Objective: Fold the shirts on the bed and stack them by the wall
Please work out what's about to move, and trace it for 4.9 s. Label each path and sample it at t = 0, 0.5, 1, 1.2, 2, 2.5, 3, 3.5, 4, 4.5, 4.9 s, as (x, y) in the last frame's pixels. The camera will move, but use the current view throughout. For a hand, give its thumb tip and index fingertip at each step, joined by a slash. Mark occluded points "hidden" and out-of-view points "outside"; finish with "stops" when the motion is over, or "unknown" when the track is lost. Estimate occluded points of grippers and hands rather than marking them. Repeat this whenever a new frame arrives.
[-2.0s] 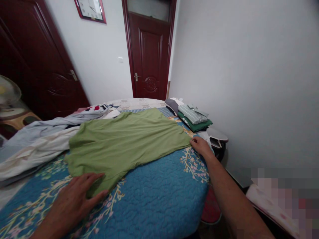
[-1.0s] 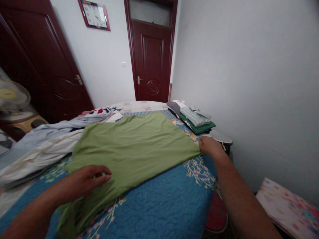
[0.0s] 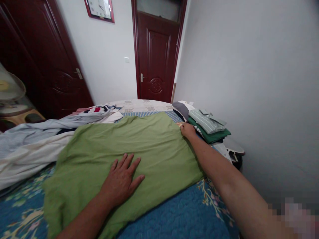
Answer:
light green T-shirt: (137, 151) (136, 150) (136, 151) (137, 149) (143, 154) (142, 158) (142, 158) (140, 160) (141, 151) (138, 155) (137, 154)
left hand: (142, 176)/(140, 159) (142, 177)/(141, 160) (143, 176)/(141, 160) (143, 174)/(140, 158) (126, 182)/(127, 165) outside outside outside (69, 190)/(67, 183) (86, 173)/(85, 169) (87, 173)/(91, 167)
right hand: (182, 127)/(182, 128) (178, 123)/(179, 123) (176, 127)/(177, 125) (169, 137)/(170, 133) (186, 147)/(186, 142) (188, 147)/(188, 143) (188, 146)/(188, 143) (188, 146)/(189, 143) (188, 147)/(188, 142) (198, 180)/(194, 171) (208, 171)/(203, 168)

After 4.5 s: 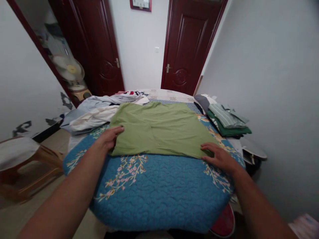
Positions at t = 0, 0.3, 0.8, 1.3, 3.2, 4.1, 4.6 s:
left hand: (127, 129)/(125, 128) (127, 130)/(128, 128) (125, 109)/(126, 104) (124, 105)/(125, 104) (101, 148)/(99, 149) (109, 135)/(112, 132) (108, 138)/(110, 136)
right hand: (202, 157)/(200, 150) (213, 153)/(209, 151) (213, 128)/(213, 129) (199, 122)/(201, 122) (207, 130)/(208, 129) (207, 133)/(207, 135) (205, 128)/(206, 128)

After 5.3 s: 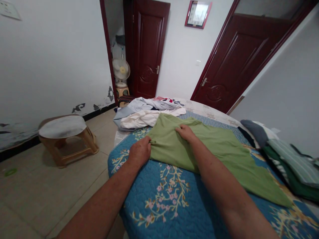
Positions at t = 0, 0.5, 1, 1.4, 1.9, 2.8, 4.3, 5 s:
light green T-shirt: (204, 145) (207, 141) (210, 145) (209, 144) (214, 146) (209, 143) stops
left hand: (149, 144)/(151, 142) (146, 143)/(147, 143) (164, 134)/(161, 129) (161, 134)/(158, 128) (159, 133)/(156, 131) (156, 135)/(156, 133) (162, 142)/(163, 139) (167, 145)/(161, 145)
right hand: (176, 129)/(178, 132) (183, 128)/(184, 125) unknown

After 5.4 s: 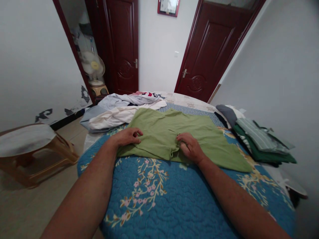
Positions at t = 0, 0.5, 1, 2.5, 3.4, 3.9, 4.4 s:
light green T-shirt: (183, 130) (185, 130) (191, 132) (181, 136) (182, 134) (178, 135) (180, 136)
left hand: (140, 142)/(141, 138) (140, 145)/(137, 142) (140, 140)/(140, 137) (153, 133)/(148, 134) (175, 151)/(174, 138) (176, 149)/(174, 139) (172, 146)/(167, 135)
right hand: (181, 144)/(177, 143) (169, 129)/(169, 127) (176, 126)/(174, 125) (229, 142)/(228, 140) (182, 148)/(185, 138) (219, 148)/(224, 143) (221, 148)/(226, 145)

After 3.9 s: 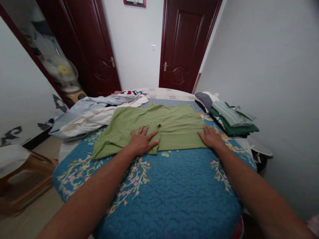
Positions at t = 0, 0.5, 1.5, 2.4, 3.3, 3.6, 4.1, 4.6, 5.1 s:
left hand: (157, 141)/(156, 132) (153, 139)/(149, 130) (132, 139)/(125, 132) (132, 139)/(125, 132) (160, 130)/(160, 124) (160, 129)/(159, 123) (160, 128)/(157, 122) (120, 116)/(115, 110) (132, 126)/(133, 126)
right hand: (198, 132)/(203, 127) (200, 131)/(205, 128) (198, 131)/(203, 126) (204, 131)/(209, 127) (188, 128)/(187, 123) (184, 120)/(185, 117) (184, 112)/(187, 110) stops

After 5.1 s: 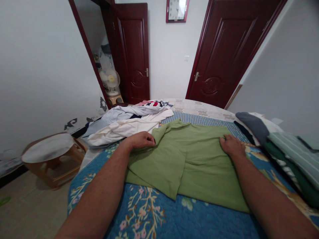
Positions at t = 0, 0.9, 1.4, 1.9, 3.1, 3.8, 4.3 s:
light green T-shirt: (186, 154) (186, 154) (187, 155) (185, 154) (186, 158) (186, 157) (186, 165)
left hand: (154, 146)/(154, 145) (155, 122)/(153, 126) (159, 135)/(164, 122) (151, 126)/(149, 118) (154, 111)/(154, 108) (143, 116)/(143, 110) (135, 154)/(140, 145)
right hand: (222, 137)/(224, 135) (221, 137)/(224, 136) (223, 137)/(225, 136) (223, 134)/(226, 128) (243, 130)/(243, 130) (262, 143)/(259, 141) (268, 185)/(259, 180)

